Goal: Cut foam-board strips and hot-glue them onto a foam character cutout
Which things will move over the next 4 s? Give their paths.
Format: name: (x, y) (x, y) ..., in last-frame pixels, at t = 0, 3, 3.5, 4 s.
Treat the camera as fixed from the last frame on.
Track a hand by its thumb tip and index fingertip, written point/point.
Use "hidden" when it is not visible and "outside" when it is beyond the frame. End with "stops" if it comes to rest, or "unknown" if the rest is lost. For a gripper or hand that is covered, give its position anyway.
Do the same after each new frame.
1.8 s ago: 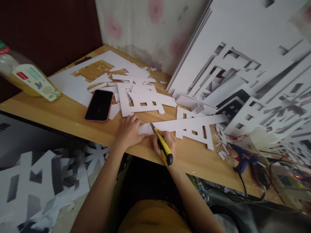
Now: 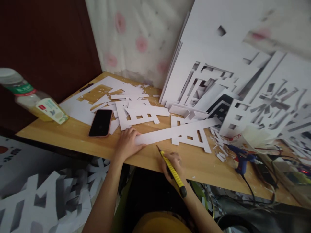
yellow and black utility knife: (173, 172) (235, 164) stops
long white foam-board strip: (178, 131) (164, 140) (128, 108) (133, 118)
right hand: (166, 161)/(163, 154) (184, 117)/(169, 108) (136, 97)/(123, 86) (188, 146)/(183, 143)

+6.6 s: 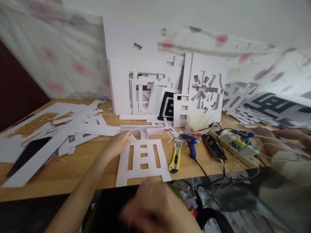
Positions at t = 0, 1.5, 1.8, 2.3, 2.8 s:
left hand: (129, 139)/(133, 138) (126, 136)/(128, 135) (125, 137)/(126, 137) (126, 136)/(128, 134) (125, 136)/(127, 134)
right hand: (137, 184)/(131, 183) (145, 161)/(142, 153) stops

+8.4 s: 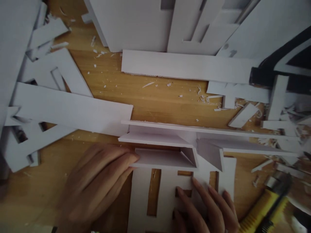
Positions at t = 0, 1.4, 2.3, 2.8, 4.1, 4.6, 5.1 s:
small white foam-board rectangle: (163, 160) (161, 200) (162, 173) (183, 212) hidden hidden hidden
left hand: (127, 161)/(136, 157) (141, 217)/(153, 185) (151, 177)/(160, 165) (163, 220)/(167, 205) unknown
right hand: (180, 202)/(179, 192) outside unknown

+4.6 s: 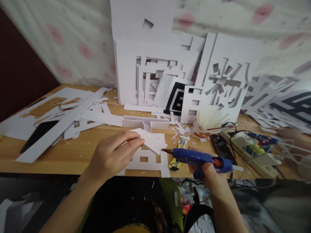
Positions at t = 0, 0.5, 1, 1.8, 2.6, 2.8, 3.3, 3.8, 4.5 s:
small white foam-board rectangle: (148, 140) (145, 142) (144, 142) (145, 147) (150, 163) (150, 166) (147, 172) (147, 172) (156, 166)
blue hot glue gun: (200, 160) (199, 158) (200, 157) (199, 156) (210, 174) (212, 176) (215, 180) (214, 179) (212, 173)
left hand: (138, 142)/(143, 142) (132, 142)/(140, 144) (132, 144)/(138, 143) (125, 146)/(134, 147) (139, 162)/(142, 164) (140, 166)/(144, 167) (148, 173)/(148, 173) (146, 178)/(142, 168) (151, 171)/(141, 170)
right hand: (205, 163)/(189, 165) (203, 160)/(186, 152) (200, 159)/(186, 149) (203, 156)/(188, 158) (246, 183)/(198, 187) (246, 184)/(196, 187) (250, 189)/(201, 188) (243, 185)/(198, 184) (223, 168)/(196, 178)

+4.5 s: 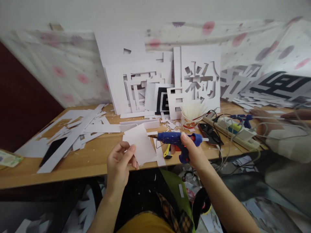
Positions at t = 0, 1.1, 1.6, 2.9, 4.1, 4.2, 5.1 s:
small white foam-board rectangle: (140, 144) (143, 146) (138, 144) (133, 141) (122, 137) (121, 137) (100, 126)
blue hot glue gun: (178, 140) (178, 139) (177, 140) (175, 141) (173, 143) (172, 142) (174, 124)
left hand: (136, 146)/(131, 150) (137, 148)/(135, 151) (133, 147)/(131, 149) (128, 145)/(126, 147) (119, 143)/(117, 145) (119, 142)/(118, 145) (102, 130)/(98, 133)
right hand: (179, 133)/(172, 149) (181, 131)/(175, 150) (179, 133)/(174, 151) (178, 134)/(170, 151) (173, 137)/(171, 150) (173, 137)/(172, 150) unknown

